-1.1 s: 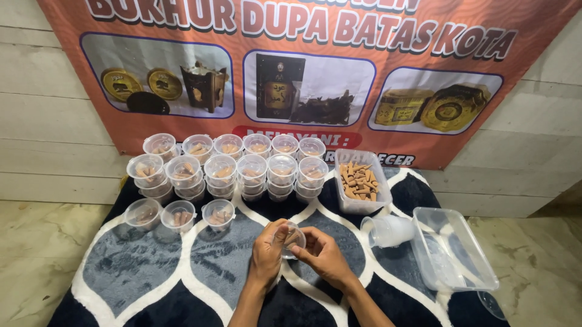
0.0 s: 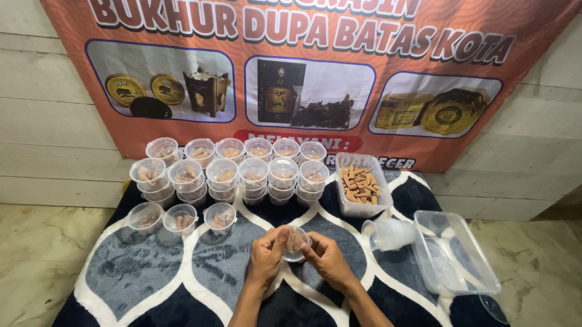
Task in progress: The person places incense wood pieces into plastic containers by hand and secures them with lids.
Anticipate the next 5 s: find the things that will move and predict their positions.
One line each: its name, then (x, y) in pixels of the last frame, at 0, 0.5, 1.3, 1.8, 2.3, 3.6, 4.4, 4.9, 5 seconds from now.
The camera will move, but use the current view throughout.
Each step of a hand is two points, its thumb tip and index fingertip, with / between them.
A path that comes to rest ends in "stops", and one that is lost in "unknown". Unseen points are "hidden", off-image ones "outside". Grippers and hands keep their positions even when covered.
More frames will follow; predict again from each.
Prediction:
clear lidded plastic cup of incense cones: (294, 244) (298, 251) (296, 245) (294, 249) (293, 251) (295, 250) (305, 239) (285, 227) (281, 225)
left hand: (286, 229)/(297, 233) (291, 235)/(300, 244) (289, 232)/(296, 233) (286, 233)/(297, 241) (287, 231)/(297, 244) (285, 231)/(294, 246) (307, 260)/(292, 222) (289, 243)/(273, 220) (286, 240)/(269, 218)
right hand: (300, 245)/(292, 243) (297, 251)/(308, 255) (297, 249)/(295, 251) (304, 252)/(301, 253) (297, 254)/(305, 257) (297, 251)/(301, 257) (312, 239)/(308, 249) (316, 230)/(314, 222) (315, 230)/(313, 222)

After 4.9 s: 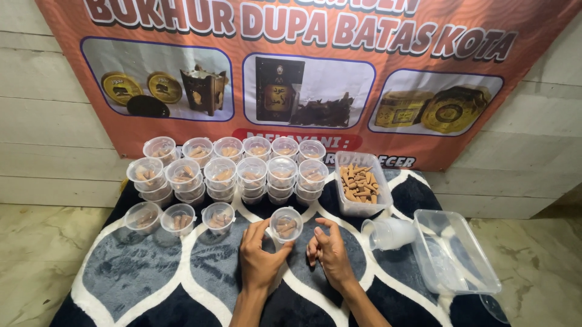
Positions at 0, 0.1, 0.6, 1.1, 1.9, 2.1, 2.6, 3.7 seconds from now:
clear lidded plastic cup of incense cones: (286, 227) (281, 225) (270, 222) (261, 219) (253, 218) stops
left hand: (289, 243)/(273, 220) (286, 240)/(269, 217) (275, 237)/(257, 216) (265, 233)/(247, 214) (260, 227)/(237, 217) (259, 227)/(236, 218) (278, 234)/(267, 242) (294, 256)/(284, 260)
right hand: (316, 230)/(314, 222) (316, 230)/(313, 222) (315, 230)/(312, 223) (315, 230)/(311, 223) (315, 229)/(310, 223) (315, 229)/(311, 223) (302, 244)/(301, 241) (295, 256)/(313, 263)

